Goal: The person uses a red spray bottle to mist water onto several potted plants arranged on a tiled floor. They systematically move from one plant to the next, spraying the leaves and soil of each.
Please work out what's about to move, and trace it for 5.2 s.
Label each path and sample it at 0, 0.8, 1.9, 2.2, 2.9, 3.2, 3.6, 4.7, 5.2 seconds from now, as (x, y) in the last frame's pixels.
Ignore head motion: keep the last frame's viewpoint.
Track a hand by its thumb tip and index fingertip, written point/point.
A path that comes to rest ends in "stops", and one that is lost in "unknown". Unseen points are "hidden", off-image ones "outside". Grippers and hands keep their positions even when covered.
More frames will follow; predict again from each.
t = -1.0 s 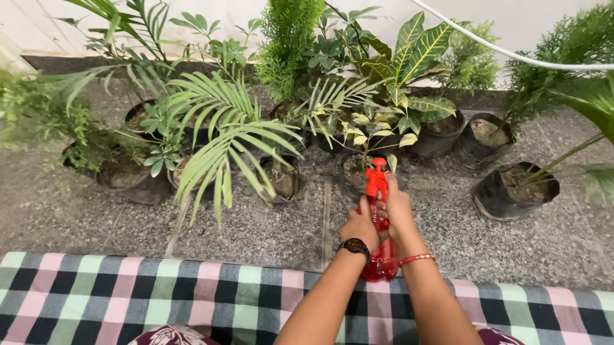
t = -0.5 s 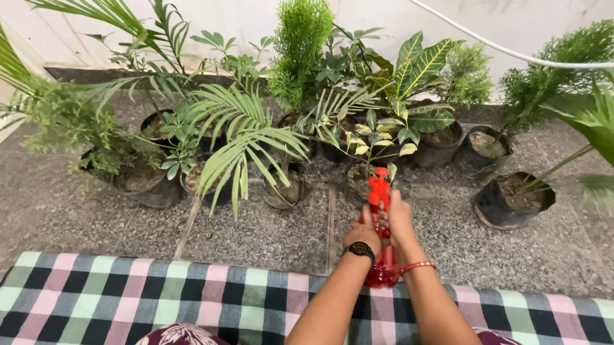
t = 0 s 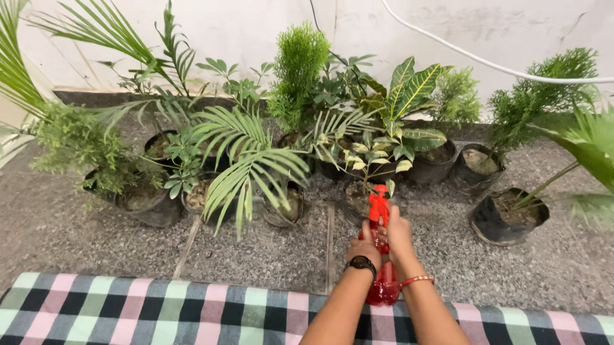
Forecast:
left hand: (390, 259)/(364, 219) (387, 262)/(367, 224) (388, 259)/(360, 221) (388, 260)/(358, 222) (383, 260)/(355, 222) (386, 259)/(356, 221) (390, 258)/(357, 221) (375, 263)/(361, 219) (392, 259)/(360, 219)

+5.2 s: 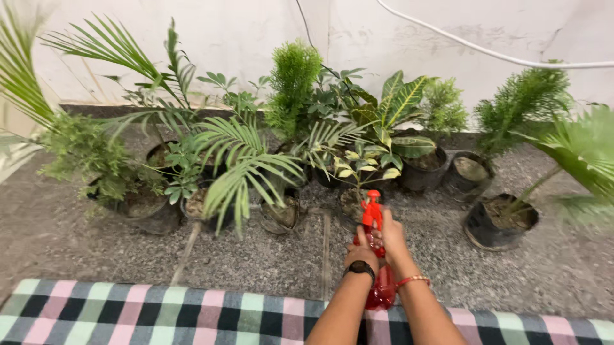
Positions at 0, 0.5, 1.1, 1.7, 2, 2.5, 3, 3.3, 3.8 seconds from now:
red spray bottle: (377, 251) (378, 251) (382, 248) (421, 221) (419, 196) (412, 194) (411, 195) (412, 194) (415, 193)
left hand: (387, 263)/(356, 224) (374, 258)/(358, 224) (379, 256)/(361, 224) (417, 232)/(401, 200) (408, 189)/(398, 179) (374, 185)/(397, 177) (382, 181)/(395, 181) (413, 185)/(398, 180) (409, 205)/(400, 175)
right hand: (384, 206)/(376, 225) (388, 204)/(379, 227) (394, 207)/(386, 224) (439, 176)/(430, 203) (425, 155)/(421, 179) (414, 157)/(412, 176) (413, 157)/(411, 175) (415, 158)/(412, 175) (422, 156)/(414, 170)

